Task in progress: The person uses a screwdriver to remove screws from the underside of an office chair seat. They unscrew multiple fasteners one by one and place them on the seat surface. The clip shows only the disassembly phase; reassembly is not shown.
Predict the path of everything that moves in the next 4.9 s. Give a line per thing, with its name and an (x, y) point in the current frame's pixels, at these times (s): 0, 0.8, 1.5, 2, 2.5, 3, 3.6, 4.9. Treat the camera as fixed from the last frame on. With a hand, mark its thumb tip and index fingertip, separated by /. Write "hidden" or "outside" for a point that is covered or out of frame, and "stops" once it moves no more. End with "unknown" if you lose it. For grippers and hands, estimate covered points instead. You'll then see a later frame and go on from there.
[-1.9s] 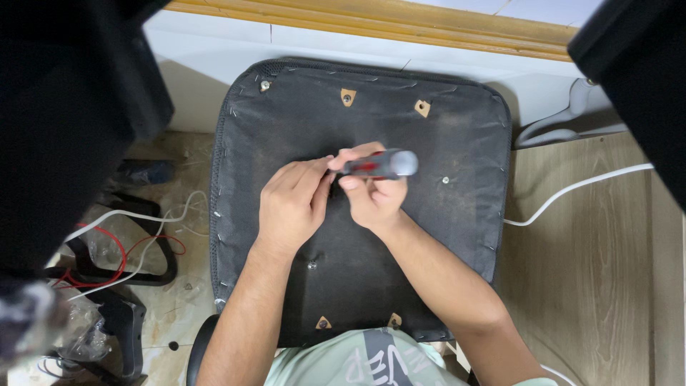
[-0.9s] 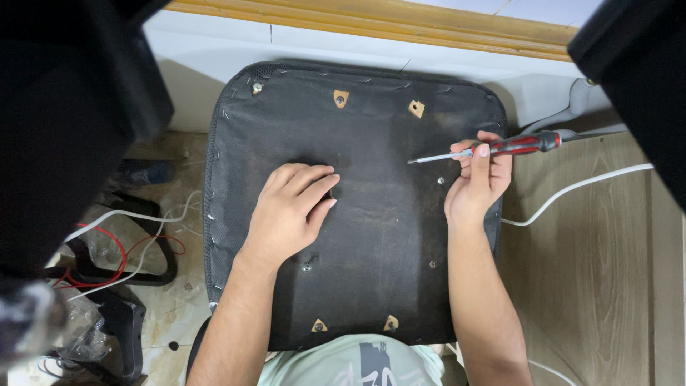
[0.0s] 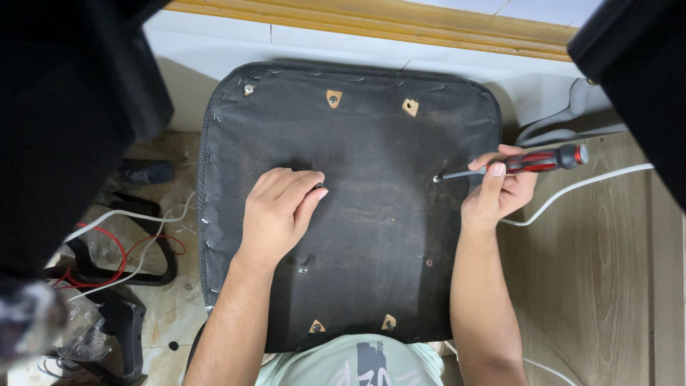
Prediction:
red and black screwdriver: (521, 163) (515, 164) (512, 154) (512, 156) (521, 164) (496, 136) (487, 150) (479, 157)
left hand: (326, 190)/(319, 179) (355, 182)/(348, 169) (413, 96)/(407, 96) (416, 108)/(409, 100) (409, 119)/(409, 104) stops
right hand: (498, 164)/(506, 149) (492, 164)/(499, 149) (486, 157)/(492, 141) (483, 159)/(490, 144) (491, 158)/(510, 139) (473, 126)/(485, 111) (459, 142)/(479, 123) (452, 147)/(471, 129)

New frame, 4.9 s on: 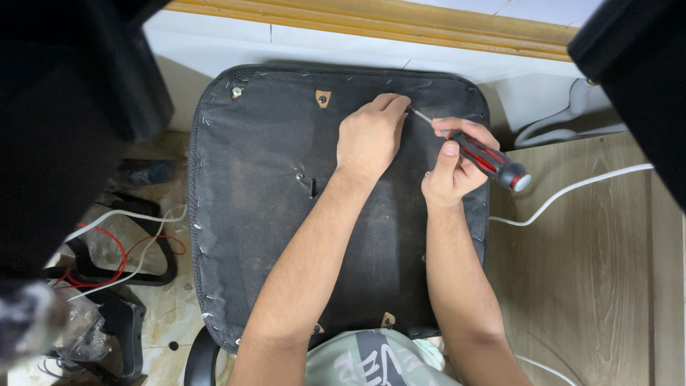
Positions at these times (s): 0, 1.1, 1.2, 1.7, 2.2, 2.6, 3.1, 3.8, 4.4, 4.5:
red and black screwdriver: (476, 153) (470, 145) (478, 143) (475, 144) (480, 137) (475, 138) (474, 140) (465, 119) (463, 132) (469, 133)
right hand: (449, 143)/(468, 125) (441, 130)/(459, 116) (446, 130)/(462, 115) (440, 133)/(457, 113) (461, 145)/(484, 103) (449, 135)/(473, 110) (448, 130)/(467, 110) (441, 123)/(462, 90) (430, 120)/(458, 97) (435, 120)/(468, 91)

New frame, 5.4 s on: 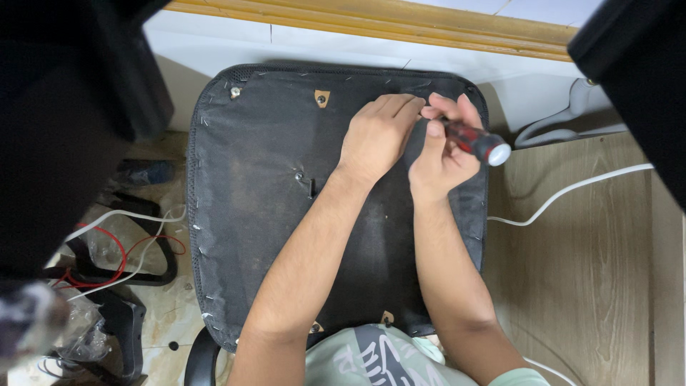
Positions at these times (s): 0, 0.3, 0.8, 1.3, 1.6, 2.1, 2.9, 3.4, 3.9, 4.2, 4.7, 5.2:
red and black screwdriver: (465, 137) (466, 135) (463, 131) (466, 122) (469, 122) (471, 132) (475, 135) (470, 137) (451, 140) (454, 140) (455, 126) (472, 128)
right hand: (432, 123)/(464, 96) (436, 136)/(467, 101) (432, 127)/(462, 98) (437, 121)/(460, 104) (440, 121)/(463, 100) (439, 120)/(462, 105) (452, 130)/(472, 103) (443, 127)/(473, 98) (422, 120)/(445, 98) (425, 121)/(441, 96) (423, 114)/(435, 98) (435, 111)/(453, 99)

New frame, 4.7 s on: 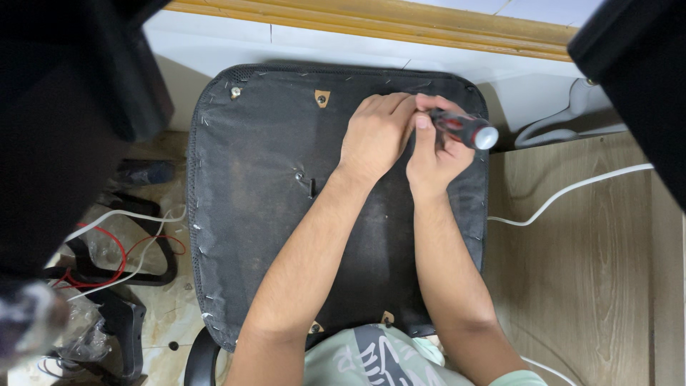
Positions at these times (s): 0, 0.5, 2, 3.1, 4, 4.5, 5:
red and black screwdriver: (456, 125) (473, 128) (461, 120) (456, 123) (459, 122) (454, 117) (448, 113)
right hand: (424, 114)/(435, 97) (436, 111)/(454, 99) (432, 123)/(449, 99) (420, 113)/(440, 104) (425, 118)/(440, 99) (424, 116)/(434, 99) (427, 114)/(442, 97)

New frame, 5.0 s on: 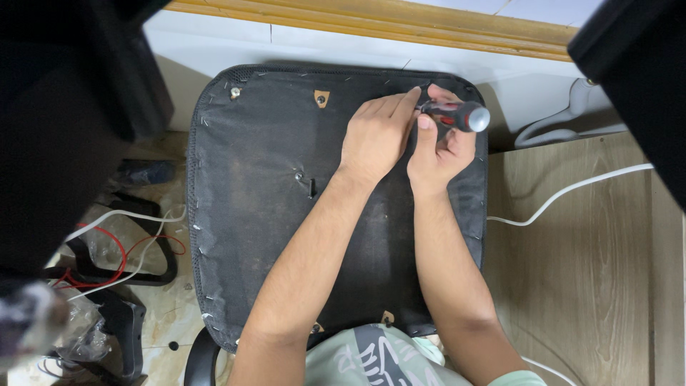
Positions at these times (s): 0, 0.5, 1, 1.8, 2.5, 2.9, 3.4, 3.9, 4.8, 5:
red and black screwdriver: (448, 114) (450, 128) (448, 122) (451, 113) (459, 111) (468, 114) (462, 114) (464, 117) stops

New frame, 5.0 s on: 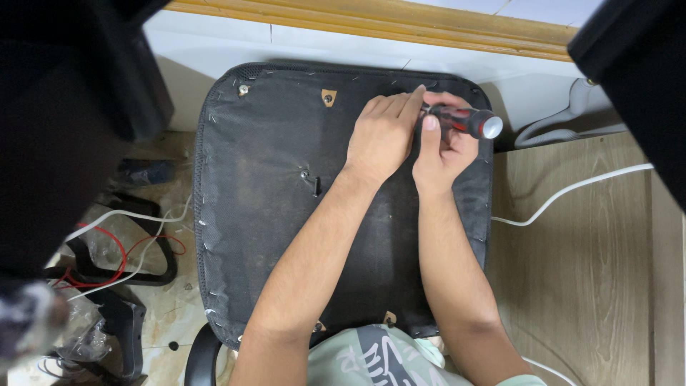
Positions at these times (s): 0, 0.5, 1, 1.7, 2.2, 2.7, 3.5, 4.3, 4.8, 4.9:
red and black screwdriver: (460, 119) (462, 116) (466, 115) (461, 117) (467, 115) (463, 116) (464, 136) (461, 123) (458, 120) (458, 117)
black office chair seat: (343, 204) (349, 203) (348, 203) (343, 204) (347, 202) (348, 203) (348, 203) (349, 209) (350, 215) (351, 217)
left hand: (413, 115)/(420, 86) (420, 114)/(426, 84) (419, 115)/(425, 89) (414, 113)/(417, 92) (422, 111)/(423, 93) (420, 111)/(424, 88) (412, 99)/(352, 52) (403, 96)/(354, 34) stops
right hand: (429, 116)/(441, 99) (433, 119)/(446, 100) (438, 118)/(451, 94) (427, 114)/(443, 93) (436, 116)/(450, 97) (433, 112)/(442, 102) (440, 110)/(475, 74) (432, 95)/(470, 60) (429, 92)/(468, 54) (429, 92)/(468, 53)

